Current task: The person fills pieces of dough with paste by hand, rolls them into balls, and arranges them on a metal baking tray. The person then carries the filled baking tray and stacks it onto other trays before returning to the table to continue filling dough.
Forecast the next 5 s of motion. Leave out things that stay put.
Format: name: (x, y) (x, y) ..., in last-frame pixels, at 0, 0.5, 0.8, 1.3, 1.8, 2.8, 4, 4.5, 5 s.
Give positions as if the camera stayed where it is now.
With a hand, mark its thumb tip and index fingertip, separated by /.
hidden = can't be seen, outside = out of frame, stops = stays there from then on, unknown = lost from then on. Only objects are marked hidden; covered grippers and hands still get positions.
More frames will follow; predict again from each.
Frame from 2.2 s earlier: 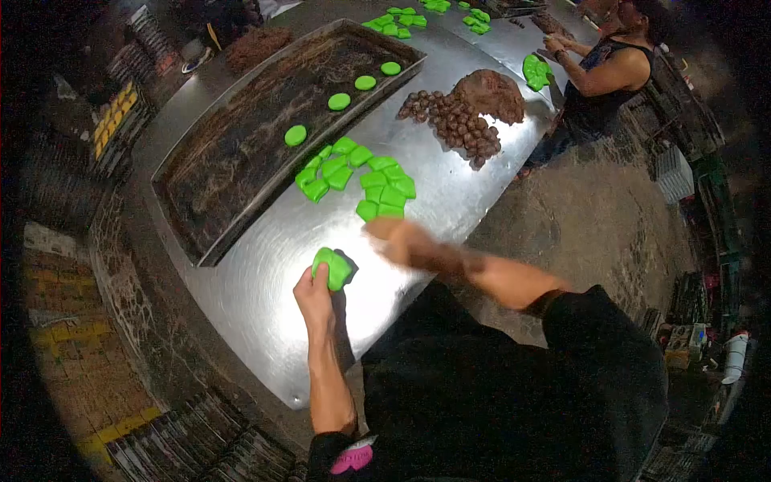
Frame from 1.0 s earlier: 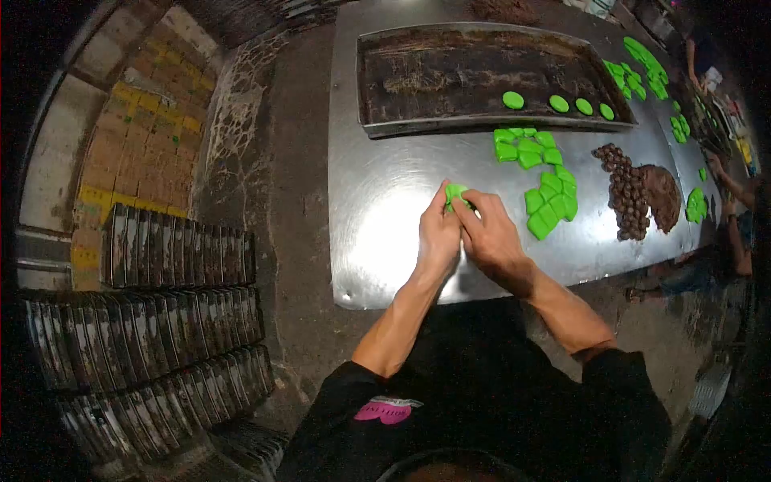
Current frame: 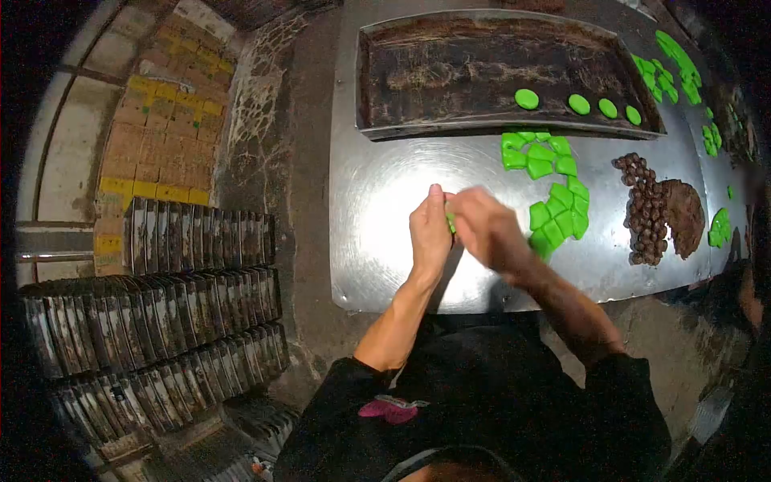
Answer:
green dough piece: (451, 222) (475, 272) (462, 238) (436, 174) (405, 109) (398, 111) stops
green dough piece: hidden hidden hidden hidden (358, 247) (500, 210) (422, 218) (418, 217) (444, 203)
left hand: (430, 188)/(455, 204) (372, 270)/(381, 264) (326, 277)/(332, 271) (542, 212)/(538, 208) (355, 239)/(357, 231) (490, 219)/(499, 215) (422, 219)/(424, 203) (395, 201)/(424, 199) (420, 178)/(452, 189)
right hand: (459, 223)/(453, 207) (477, 284)/(474, 273) (434, 252)/(431, 227) (460, 268)/(453, 246) (405, 114)/(405, 100) (486, 252)/(493, 233) (434, 217)/(432, 204) (430, 224)/(423, 201) (454, 202)/(450, 186)

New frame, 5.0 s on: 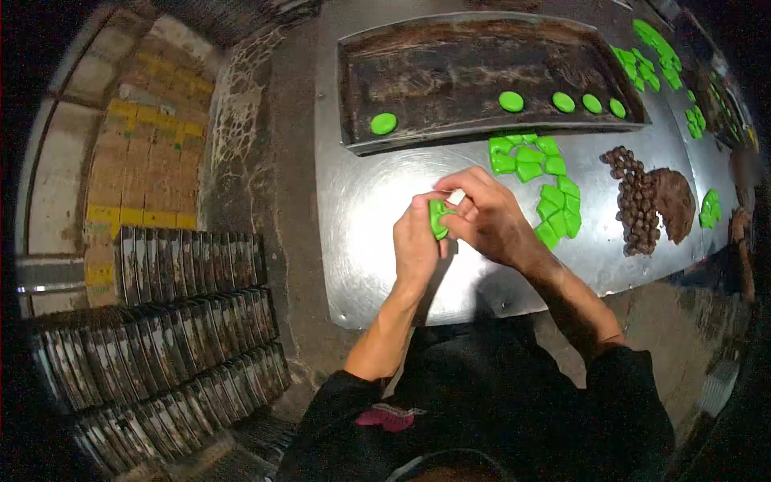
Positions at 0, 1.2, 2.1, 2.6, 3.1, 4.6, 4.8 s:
green dough piece: (440, 218) hidden (437, 112) stops
green dough piece: hidden hidden hidden hidden (532, 155) (487, 250) (453, 229)
green dough piece: hidden hidden hidden hidden (501, 146) (394, 234) (394, 234)
left hand: (414, 196)/(447, 204) (339, 298)/(348, 291) (381, 114)/(371, 115) (448, 111)/(445, 98) (511, 148)/(499, 143) (471, 248)/(475, 230) (431, 230)/(440, 213)
right hand: (451, 217)/(446, 203) (436, 287)/(439, 248) (502, 104)/(498, 92) (552, 99)/(549, 89) (542, 155)/(539, 151) (485, 257)/(482, 234) (456, 240)/(459, 216)

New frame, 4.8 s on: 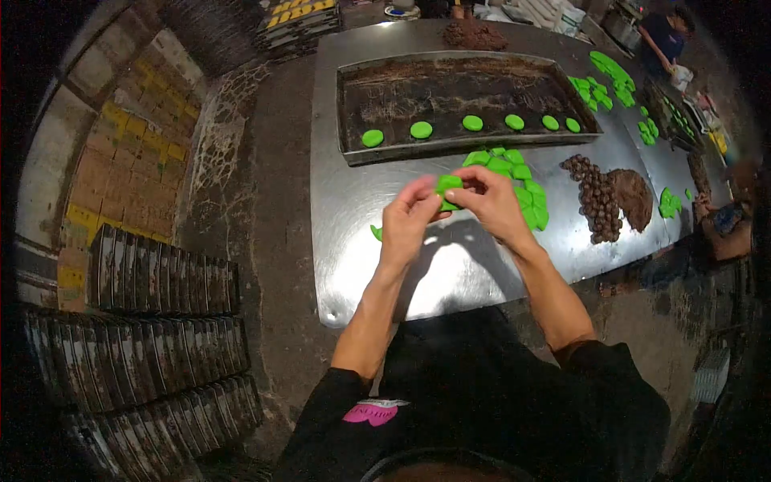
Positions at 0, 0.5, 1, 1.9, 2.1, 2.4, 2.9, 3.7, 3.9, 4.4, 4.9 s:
green dough piece: (448, 192) (512, 198) (496, 191) (425, 205) (421, 213) (430, 187) (437, 185) (352, 248) (362, 238) (447, 285) (444, 289)
green dough piece: (378, 233) (378, 233) (378, 233) (378, 233) (378, 233) (378, 233) (378, 233) hidden hidden (396, 236) (346, 292)
left hand: (431, 191)/(437, 181) (475, 196)/(485, 203) (490, 194)/(486, 192) (437, 211)/(433, 195) (419, 223)/(417, 200) (410, 176)/(429, 190) (413, 176)/(443, 183) (336, 230)/(373, 235) (355, 222)/(386, 229) (393, 237)/(390, 227) (338, 282)/(341, 277)
right hand: (451, 199)/(452, 183) (513, 191)/(514, 198) (567, 164)/(567, 164) (440, 214)/(440, 200) (436, 227)/(429, 211) (434, 195)/(427, 173) (445, 181)/(444, 175) (372, 246)/(370, 239) (372, 252)/(369, 245) (455, 296)/(453, 296) (416, 250)/(416, 228)

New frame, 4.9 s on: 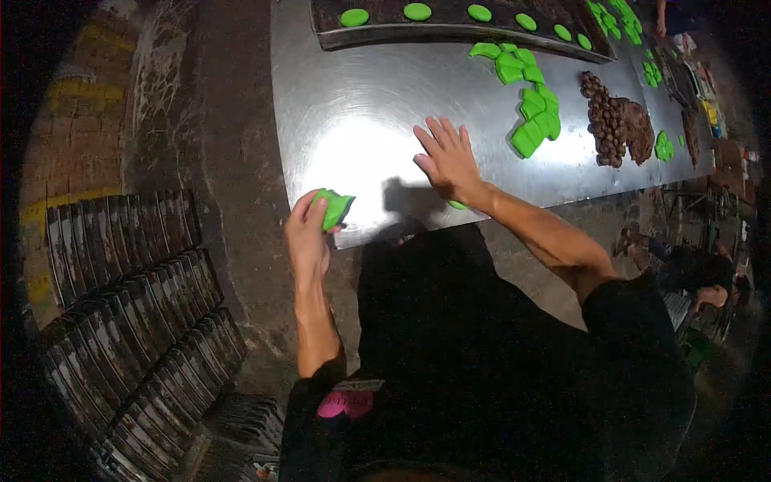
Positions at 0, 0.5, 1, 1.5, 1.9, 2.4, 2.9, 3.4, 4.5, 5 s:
green dough piece: (458, 200) (459, 194) (462, 190) (465, 187) outside outside stops
green dough piece: (331, 208) (331, 209) (359, 201) (350, 190) (355, 179) (389, 75) (514, 100) (535, 84) (516, 79) (531, 60)
left hand: (323, 198)/(324, 190) (323, 200)/(322, 195) (354, 188)/(340, 179) (341, 178)/(339, 172) (343, 169)/(343, 164) (363, 68)/(372, 80) (494, 108)/(497, 107) (526, 79)/(523, 81) (461, 65)/(476, 69) (483, 37)/(512, 52)
right hand: (420, 151)/(418, 123) (457, 129)/(452, 115) (436, 168)/(435, 142) (470, 178)/(463, 161) outside (386, 86)/(389, 74) (506, 142)/(509, 128) (586, 82)/(590, 77) (509, 92)/(516, 71) (527, 73)/(524, 58)

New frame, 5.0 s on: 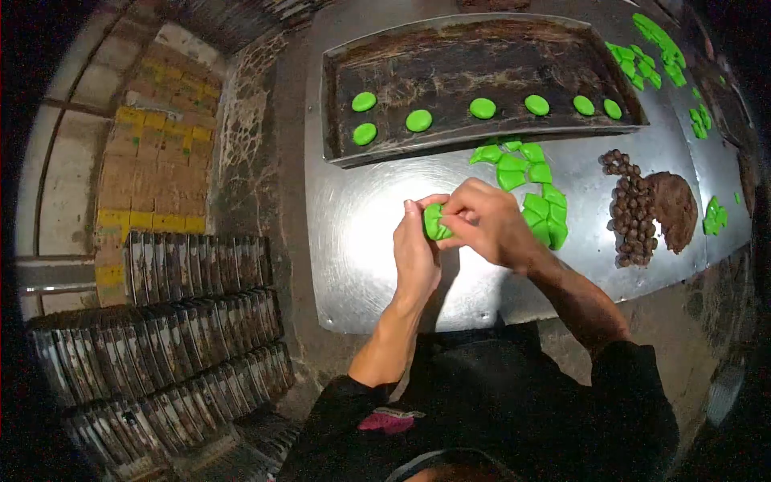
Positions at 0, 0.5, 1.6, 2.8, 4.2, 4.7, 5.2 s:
green dough piece: (436, 222) (444, 278) (515, 250) (402, 86) stops
green dough piece: (485, 154) (485, 154) (493, 151) (366, 263) (485, 225) (446, 240) (390, 286)
left hand: (400, 199)/(446, 197) (425, 273)/(444, 277) (491, 155)/(484, 154) (362, 267)/(360, 257) (482, 221)/(481, 220) (451, 244)/(453, 227) (366, 280)/(381, 255)
right hand: (453, 223)/(449, 208) (449, 301)/(442, 287) (519, 234)/(517, 216) (382, 262)/(383, 250) (583, 177)/(586, 165) (452, 232)/(448, 226) (405, 295)/(394, 283)

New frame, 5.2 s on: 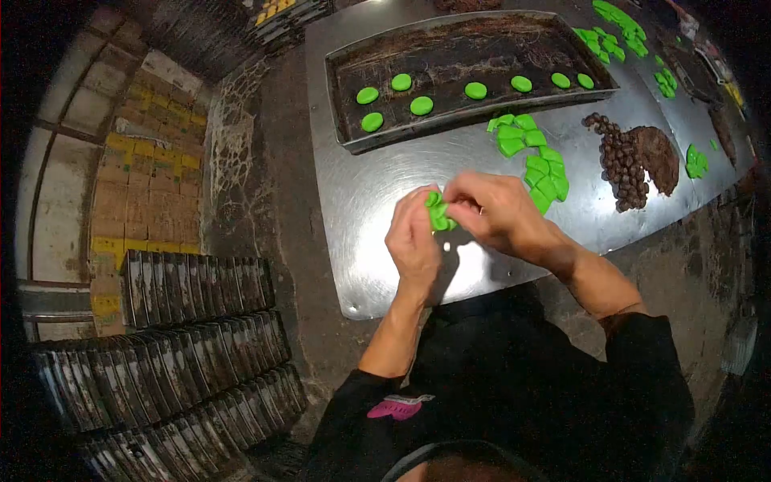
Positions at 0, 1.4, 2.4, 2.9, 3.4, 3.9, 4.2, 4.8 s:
green dough piece: (438, 211) (422, 250) (493, 212) (521, 196) (453, 63) stops
green dough piece: hidden hidden hidden hidden (436, 135) (408, 194) (391, 199) (455, 206)
left hand: (416, 207)/(424, 188) (398, 224)/(435, 224) (404, 128)/(397, 120) (491, 121)/(481, 123) (439, 135)/(419, 127) (401, 193)/(393, 190) (377, 194)/(379, 193) (427, 180)/(447, 196)
right hand: (459, 209)/(448, 195) (434, 266)/(418, 256) (433, 251)/(429, 222) (521, 196)/(515, 183) (463, 71)/(455, 61) (360, 93)/(358, 84) (343, 113)/(347, 108) (454, 163)/(454, 185)

